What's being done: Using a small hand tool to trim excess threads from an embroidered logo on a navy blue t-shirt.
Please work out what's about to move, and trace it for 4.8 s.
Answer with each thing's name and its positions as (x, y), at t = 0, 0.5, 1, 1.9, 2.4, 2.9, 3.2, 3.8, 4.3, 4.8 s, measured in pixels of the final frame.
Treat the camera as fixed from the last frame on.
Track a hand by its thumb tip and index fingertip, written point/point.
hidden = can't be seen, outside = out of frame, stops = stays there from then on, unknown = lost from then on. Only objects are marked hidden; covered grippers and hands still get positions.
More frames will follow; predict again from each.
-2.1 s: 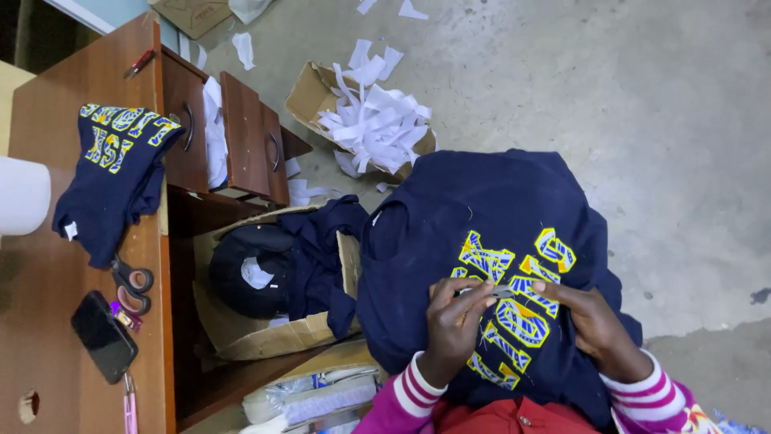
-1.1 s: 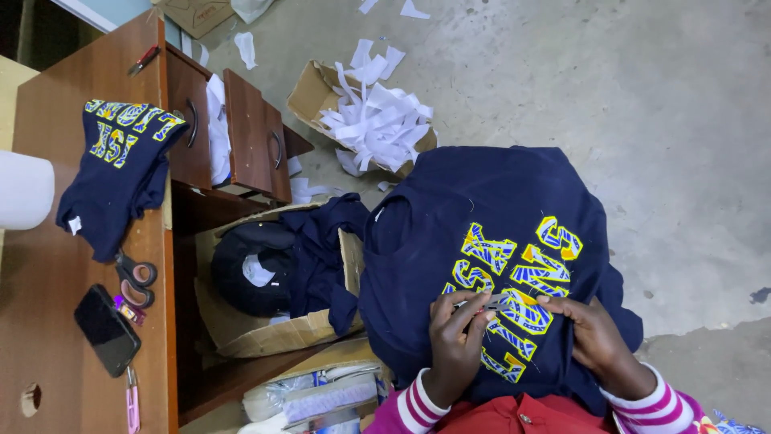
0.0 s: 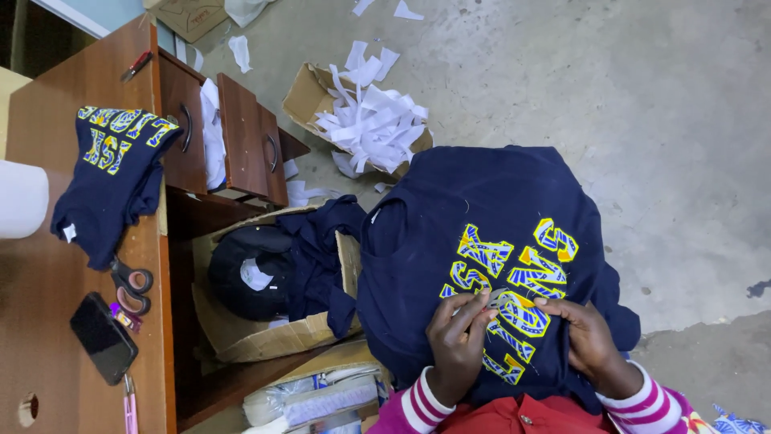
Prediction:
small metal thread snips: (490, 301) (488, 304) (490, 301) (512, 293) (524, 296) (527, 300) stops
left hand: (491, 308)/(485, 291) (486, 311)/(486, 299) (489, 310)/(487, 296) (507, 300)/(510, 284) (513, 299)/(523, 293) (519, 305)/(527, 294) (519, 302)/(528, 292) (519, 295)/(528, 288) (520, 296)/(530, 286) (521, 295)/(531, 293)
right hand: (535, 302)/(523, 290) (537, 301)/(524, 291) (538, 303)/(522, 291) (570, 283)/(558, 259) (568, 294)/(562, 274) (560, 287)/(553, 256) (558, 286)/(543, 260) (557, 283)/(545, 254) stops

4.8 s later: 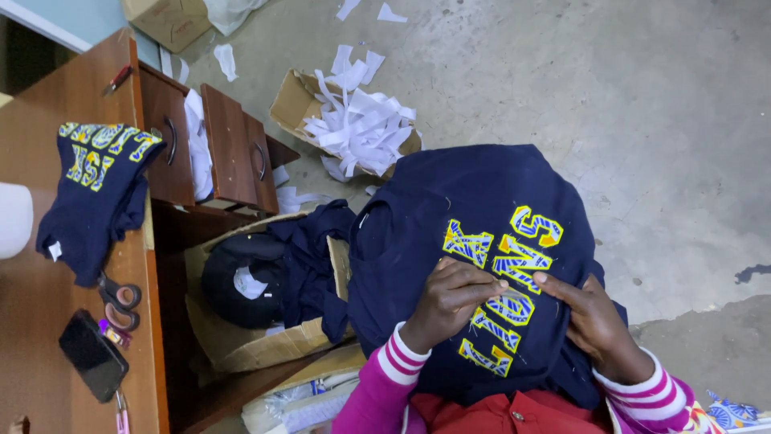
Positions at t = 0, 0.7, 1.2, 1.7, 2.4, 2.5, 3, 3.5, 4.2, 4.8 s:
small metal thread snips: (507, 292) (510, 331) (520, 331) (506, 328) (481, 316) (466, 300) (483, 331) (467, 317) (471, 308) (466, 306)
left hand: (497, 291)/(506, 288) (503, 341)/(504, 322) (514, 345)/(510, 322) (503, 343)/(498, 321) (484, 326)/(481, 303) (468, 308)/(469, 291) (477, 339)/(476, 321) (461, 324)/(461, 307) (459, 307)/(469, 304) (452, 305)/(462, 302)
right hand: (535, 277)/(524, 248) (531, 305)/(520, 282) (536, 304)/(524, 288) (534, 306)/(524, 286) (528, 328)/(512, 290) (499, 364)/(494, 311) (535, 319)/(509, 306) (535, 325)/(520, 298) stops

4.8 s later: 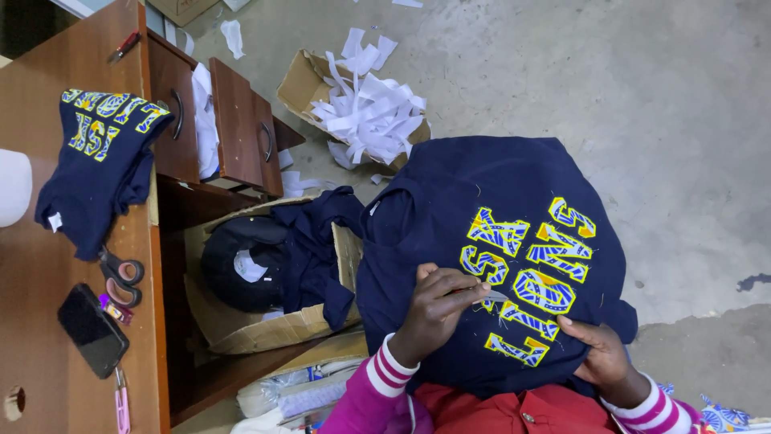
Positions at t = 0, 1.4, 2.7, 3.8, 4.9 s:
small metal thread snips: (492, 295) (496, 298) (481, 311) (487, 328) (489, 331)
left hand: (476, 294)/(488, 291) (481, 297)/(493, 295) (465, 307)/(476, 305) (488, 342)/(476, 322) (490, 345)/(475, 327)
right hand: (559, 319)/(542, 292) (558, 316)/(543, 291) (561, 314)/(538, 291) (565, 318)/(537, 295) (562, 313)/(528, 300)

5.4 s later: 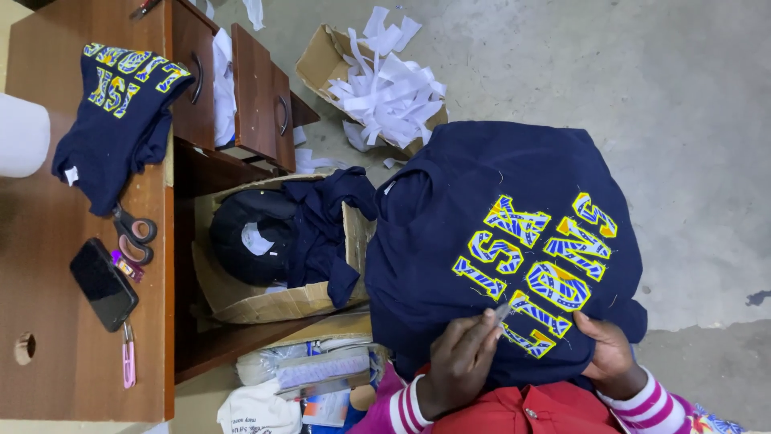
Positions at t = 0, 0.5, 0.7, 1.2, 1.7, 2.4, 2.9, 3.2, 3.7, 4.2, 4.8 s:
small metal thread snips: (499, 316) (498, 313) (478, 318) (482, 311) (484, 308) (484, 302) (482, 305) (484, 315) (489, 312) (483, 306) (486, 307)
left hand: (498, 331)/(490, 313) (496, 331)/(487, 312) (477, 331)/(465, 313) (478, 323)/(471, 308) (482, 321)/(474, 305) (478, 315)/(473, 296) (477, 318)/(473, 298) (478, 326)/(476, 307) (484, 323)/(480, 302) (476, 319)/(474, 296) (476, 318)/(477, 302)
right hand: (575, 314)/(544, 293) (577, 316)/(549, 295) (581, 315)/(551, 295) (584, 314)/(552, 292) (583, 316)/(552, 290) (583, 315)/(555, 292) stops

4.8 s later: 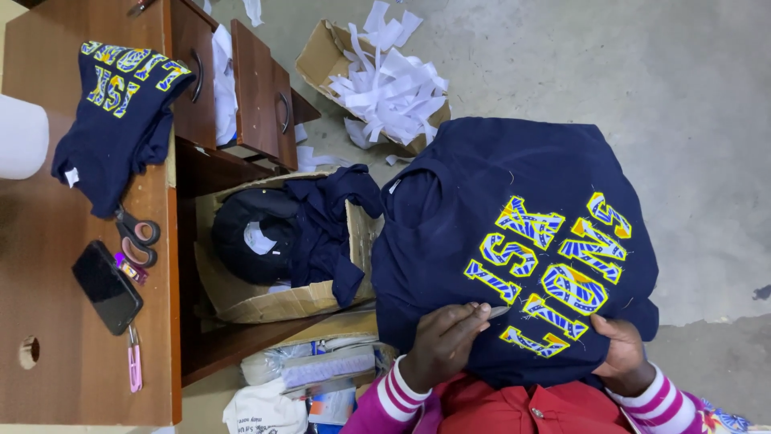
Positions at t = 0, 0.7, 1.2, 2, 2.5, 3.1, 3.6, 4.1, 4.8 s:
navy t-shirt with embroidered lettering: (514, 248) (514, 251) (519, 253) (498, 255) stops
small metal thread snips: (494, 312) (502, 310) (408, 187) (517, 346) (478, 268) (442, 231) (483, 246) stops
left hand: (484, 323)/(485, 307) (491, 324)/(494, 304) (439, 219)/(423, 184) (519, 350)/(550, 342) (501, 283)/(524, 274) (460, 233)/(459, 206) (475, 257)/(473, 225) (479, 249)/(479, 229) (476, 254)/(476, 233)
right hand: (592, 317)/(564, 289) (576, 327)/(556, 289) (556, 343)/(536, 317) (532, 248)/(513, 246) (551, 224)/(505, 242) (534, 267)/(520, 263) (536, 254)/(501, 263) stops

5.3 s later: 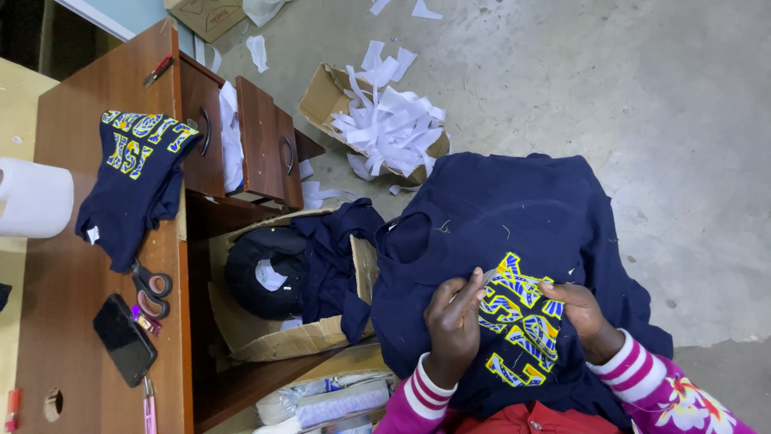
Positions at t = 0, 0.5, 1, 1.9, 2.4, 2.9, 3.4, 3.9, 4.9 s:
small metal thread snips: (487, 278) (497, 270) (498, 270) (502, 270) (502, 269) (507, 270) (512, 270) (508, 266) (487, 268)
left hand: (478, 290)/(478, 272) (485, 284)/(486, 264) (485, 283)/(487, 263) (488, 282)/(493, 261) (489, 281)/(494, 260) (496, 284)/(498, 259) (498, 281)/(502, 256) (500, 278)/(508, 256) (493, 278)/(487, 248)
right hand: (540, 285)/(513, 296) (535, 292)/(507, 297) (536, 291)/(512, 296) (534, 295)/(509, 296) (534, 296)/(504, 298) (540, 302)/(524, 291) (538, 298)/(520, 292) (539, 304)/(524, 291) (558, 274)/(527, 275)

